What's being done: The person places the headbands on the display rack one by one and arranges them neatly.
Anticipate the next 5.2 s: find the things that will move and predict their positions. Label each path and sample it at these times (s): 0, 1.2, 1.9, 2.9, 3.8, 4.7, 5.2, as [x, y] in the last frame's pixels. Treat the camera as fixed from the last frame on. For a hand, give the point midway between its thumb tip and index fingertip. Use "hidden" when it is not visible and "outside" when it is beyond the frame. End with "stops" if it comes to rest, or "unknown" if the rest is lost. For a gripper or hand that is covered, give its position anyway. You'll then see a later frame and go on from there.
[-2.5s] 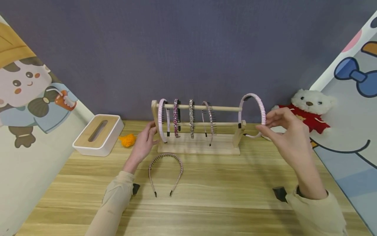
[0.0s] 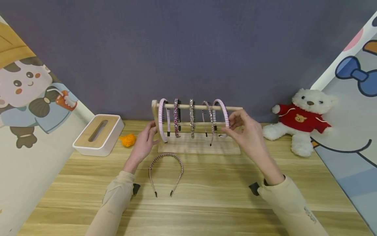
thin pink beaded headband: [166, 155] [166, 155] [166, 154] [168, 155] [178, 151] [197, 152] [211, 152]
right hand: [229, 125] [185, 160] [179, 162] [180, 162] [191, 159] [212, 161] [227, 163]

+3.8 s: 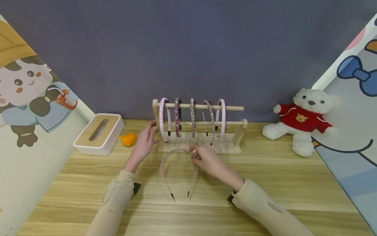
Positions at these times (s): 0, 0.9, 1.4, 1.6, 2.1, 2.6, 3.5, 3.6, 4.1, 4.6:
thin pink beaded headband: [179, 150] [198, 152] [212, 152] [219, 150] [235, 142] [246, 133] [258, 107] [258, 104] [254, 91] [241, 83]
right hand: [192, 158] [212, 161] [228, 163] [236, 163] [253, 159] [265, 153] [271, 132] [270, 130] [266, 118] [251, 109]

